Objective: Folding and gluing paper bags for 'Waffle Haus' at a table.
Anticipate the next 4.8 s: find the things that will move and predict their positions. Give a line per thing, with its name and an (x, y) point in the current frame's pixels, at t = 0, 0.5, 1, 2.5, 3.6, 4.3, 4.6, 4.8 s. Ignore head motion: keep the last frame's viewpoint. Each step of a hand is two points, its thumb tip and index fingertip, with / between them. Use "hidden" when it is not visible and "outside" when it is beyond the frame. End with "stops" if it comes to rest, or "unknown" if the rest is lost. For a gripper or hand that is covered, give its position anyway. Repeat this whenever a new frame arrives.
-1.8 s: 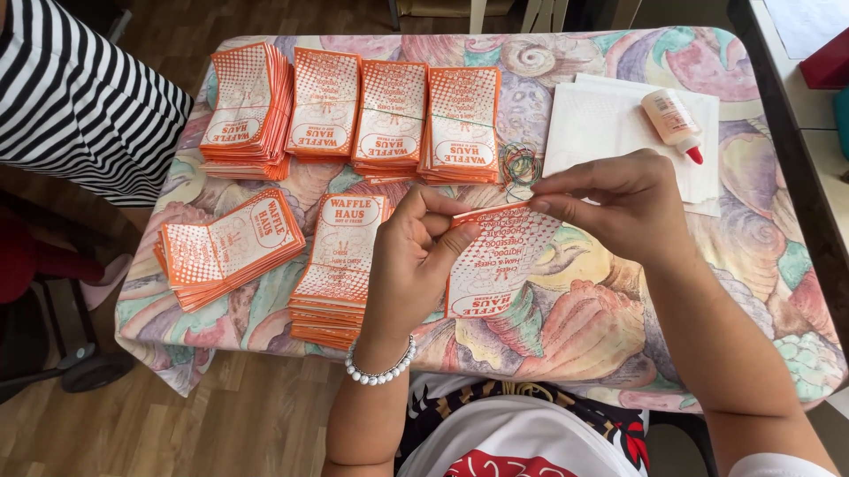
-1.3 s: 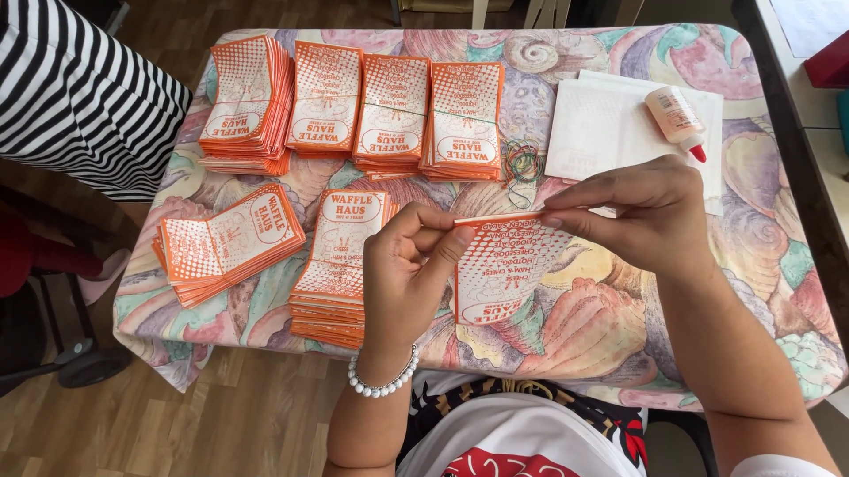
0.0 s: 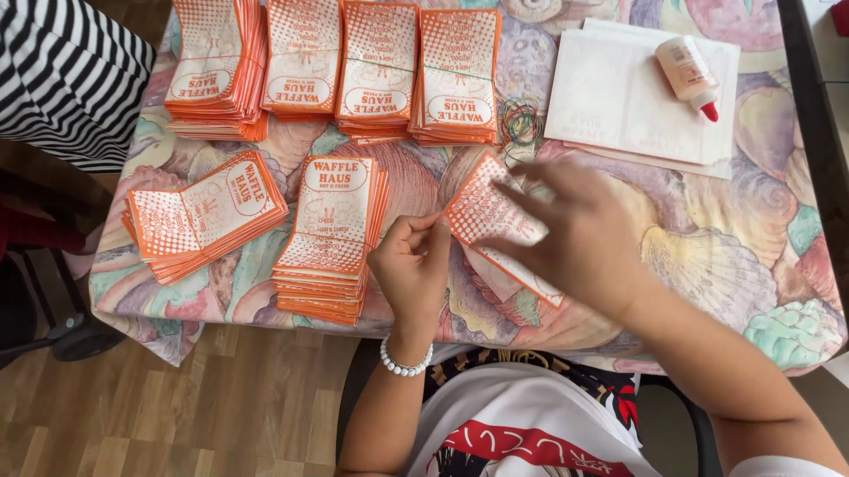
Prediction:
folded orange Waffle Haus paper bag: (504, 232) (523, 243) (525, 228) (527, 225) (528, 235) (366, 149) (340, 190) (333, 193)
left hand: (441, 221)/(440, 220) (445, 263)/(443, 266) (476, 259)/(481, 234) (478, 263)/(481, 234) (474, 274)/(485, 195) (337, 256)/(334, 256) (326, 248)/(319, 250) (323, 250)/(309, 256)
right hand: (476, 246)/(492, 186) (485, 283)/(489, 279) (519, 267)/(512, 269) (559, 231)/(563, 190) (560, 217)/(564, 176) (397, 121)/(378, 78) (351, 146)/(331, 116) (342, 151)/(314, 128)

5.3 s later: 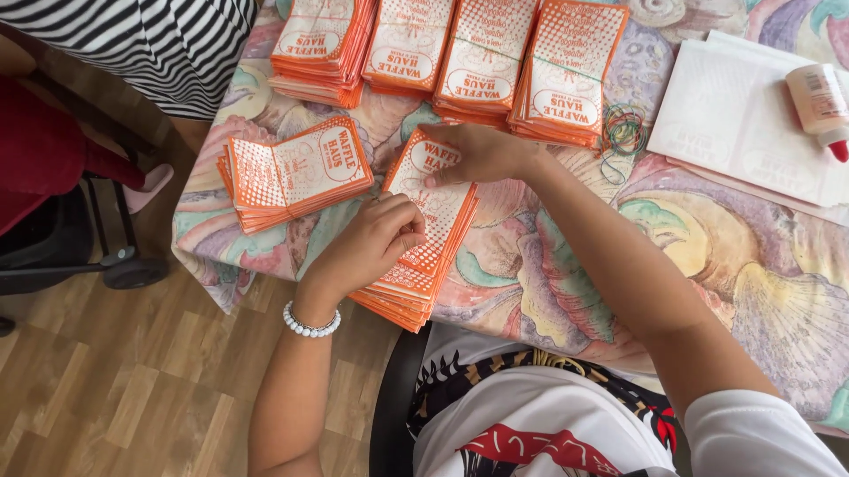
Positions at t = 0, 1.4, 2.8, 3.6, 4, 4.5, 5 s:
folded orange Waffle Haus paper bag: (424, 209) (440, 206) (442, 190) (424, 202) (425, 199) (422, 203) (410, 202)
banded stack of orange paper bags: (422, 236) (428, 203) (429, 182) (425, 210) (430, 207) (426, 212) (413, 210)
left hand: (430, 239)/(417, 238) (408, 255)/(359, 207) (404, 211)/(360, 204) (388, 221)/(356, 215) (464, 255)/(397, 212) (461, 266)/(403, 208) (700, 123)/(677, 101)
right hand: (422, 181)/(418, 128) (486, 188)/(458, 124) (476, 133)/(455, 90) (442, 199)/(436, 124) (474, 218)/(439, 132) (572, 206)/(557, 150) (711, 170)/(711, 158)

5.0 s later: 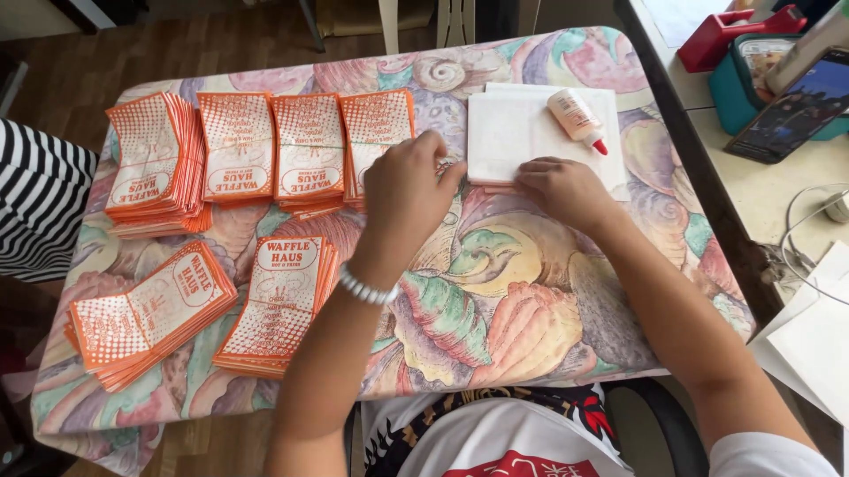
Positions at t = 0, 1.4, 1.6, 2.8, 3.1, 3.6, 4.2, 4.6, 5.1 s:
blank white paper sheet: (531, 138) outside outside outside stops
left hand: (465, 172)/(443, 160) (522, 194)/(518, 167) (516, 194)/(515, 167) (520, 165)/(513, 158) (491, 157)/(473, 123) (505, 187)/(494, 170) (500, 170)/(502, 170) (507, 151)/(516, 150) (514, 156)/(506, 154)
right hand: (519, 192)/(516, 182) outside outside/(833, 373) (525, 168)/(517, 154) (538, 151)/(550, 140) (533, 163)/(540, 130) (545, 148)/(554, 115) (536, 156)/(539, 124) (524, 158)/(534, 126)

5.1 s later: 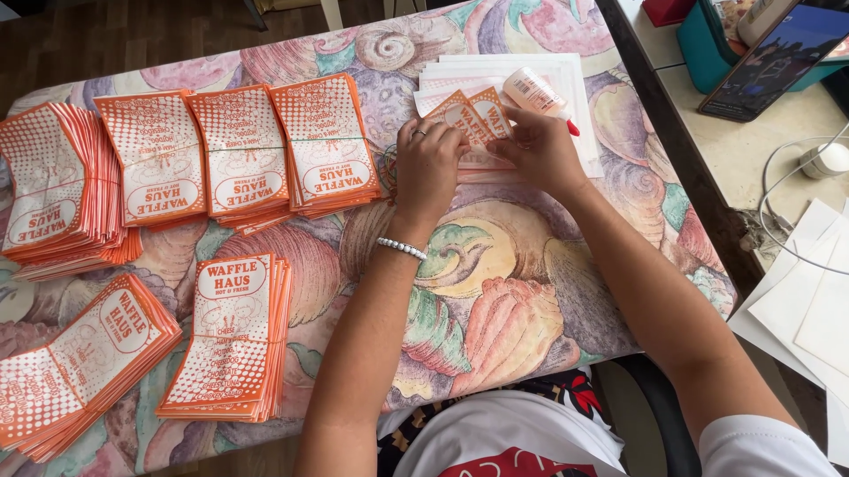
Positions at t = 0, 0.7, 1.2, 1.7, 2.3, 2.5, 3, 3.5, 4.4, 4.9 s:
blank white paper sheet: hidden (486, 222) (527, 325) (527, 325) (527, 325) (527, 325) (527, 325) (532, 327) hidden hidden
unfolded printed Waffle Haus sheet with liner: (478, 125) (487, 109) (485, 108) (492, 112) (487, 111) (465, 192) (468, 219) (457, 349) (482, 390) (487, 389)
glue bottle with red cap: (536, 95) (536, 95) (536, 95) (536, 95) (536, 95) (515, 153) (503, 130) (530, 107) stops
left hand: (473, 145)/(464, 143) (485, 293)/(496, 297) (464, 176)/(465, 164) (455, 150)/(458, 154) (422, 102)/(403, 109) (454, 121)/(420, 140) (419, 184)/(402, 178) (373, 367)/(374, 364) (396, 373)/(393, 365) (399, 372)/(395, 365)
right hand: (485, 146)/(493, 108) (517, 117)/(515, 88) (515, 122)/(517, 97) (509, 125)/(517, 92) (503, 162)/(485, 144) (501, 232)/(481, 205) (503, 159)/(514, 115) (514, 309)/(516, 225) unknown

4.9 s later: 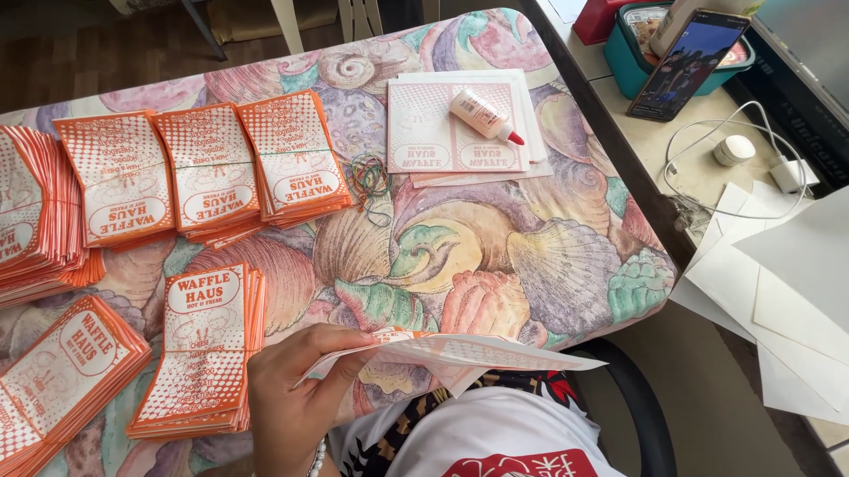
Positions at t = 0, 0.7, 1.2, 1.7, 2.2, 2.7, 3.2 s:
unfolded printed Waffle Haus sheet with liner: (454, 355) (433, 276) (397, 238) (403, 240) (406, 237) (418, 241) (414, 231)
left hand: (371, 349)/(367, 342) (362, 274)/(353, 272) (340, 271)/(296, 234) (309, 269)/(313, 259) (307, 270)/(320, 261) (313, 275)/(325, 264) (314, 272)/(326, 256)

